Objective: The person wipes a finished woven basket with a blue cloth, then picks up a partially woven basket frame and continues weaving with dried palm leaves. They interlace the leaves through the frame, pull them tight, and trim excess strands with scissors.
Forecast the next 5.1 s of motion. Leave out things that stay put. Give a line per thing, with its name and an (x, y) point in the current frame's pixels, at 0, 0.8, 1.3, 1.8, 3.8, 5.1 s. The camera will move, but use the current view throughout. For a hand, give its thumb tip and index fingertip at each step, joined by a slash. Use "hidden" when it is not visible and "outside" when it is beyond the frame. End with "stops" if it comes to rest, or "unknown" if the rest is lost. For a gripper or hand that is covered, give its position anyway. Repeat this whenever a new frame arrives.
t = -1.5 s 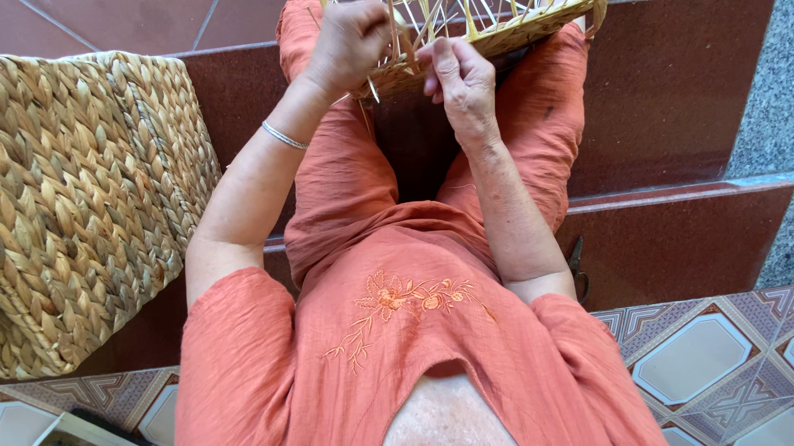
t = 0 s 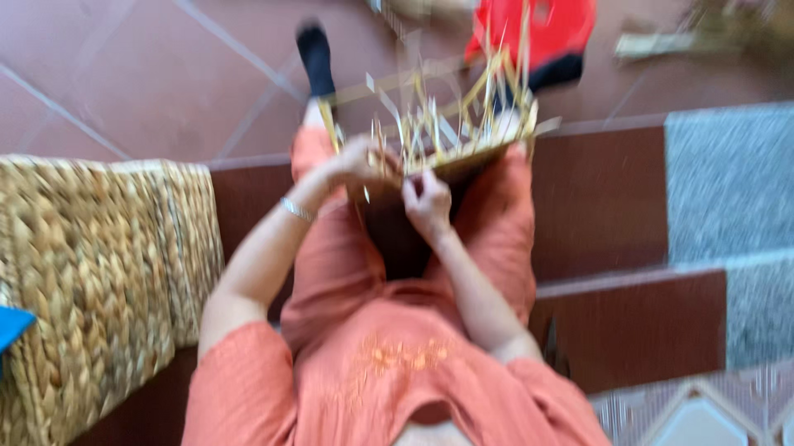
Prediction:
partially woven basket frame: (434, 136) (430, 134) (427, 129) (427, 132) (432, 163) (436, 166)
dried palm leaf strand: (399, 171) (413, 178) (416, 177) (410, 178) (395, 166) (403, 199)
left hand: (398, 183)/(399, 170) (396, 168)/(400, 159) (398, 156)/(396, 153) (396, 151)/(394, 150) (391, 150)/(391, 149) (385, 178)/(392, 174)
right hand: (408, 178)/(412, 180) (413, 192)/(421, 177) (412, 170)/(420, 173) (417, 183)/(425, 186) (415, 179)/(418, 181) (416, 232)/(415, 222)

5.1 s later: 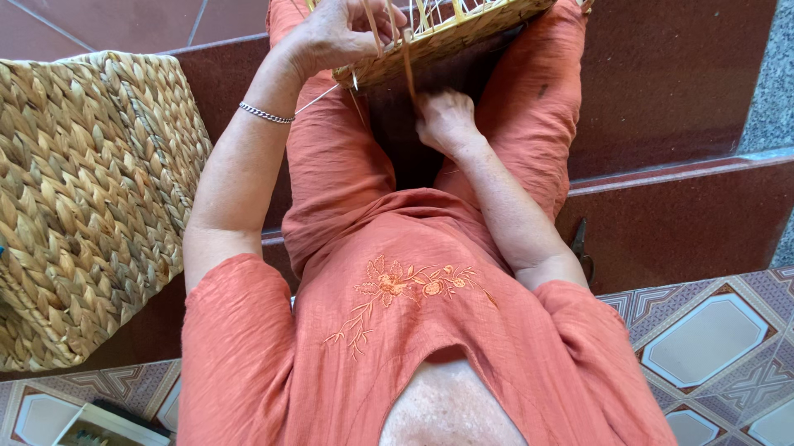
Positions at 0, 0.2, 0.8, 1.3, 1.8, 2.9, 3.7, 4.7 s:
partially woven basket frame: (449, 22) (451, 21) (446, 21) (447, 14) (448, 6) (450, 11) stops
dried palm leaf strand: (409, 74) (419, 82) (410, 62) (423, 48) (407, 40) (403, 35) (412, 33) (405, 58)
left hand: (381, 46)/(391, 39) (382, 52)/(395, 35) (399, 47)/(398, 40) (380, 37)/(410, 18) (394, 14)/outside (403, 21)/(409, 8) (416, 35)/(414, 22) (390, 46)/(419, 22)
right hand: (427, 118)/(425, 105) (438, 116)/(440, 100) (422, 75)/(429, 80) (451, 49)/(440, 52) (420, 43)/(419, 64) (436, 36)/(447, 31) (424, 41)/(438, 49) (458, 53)/(467, 54)

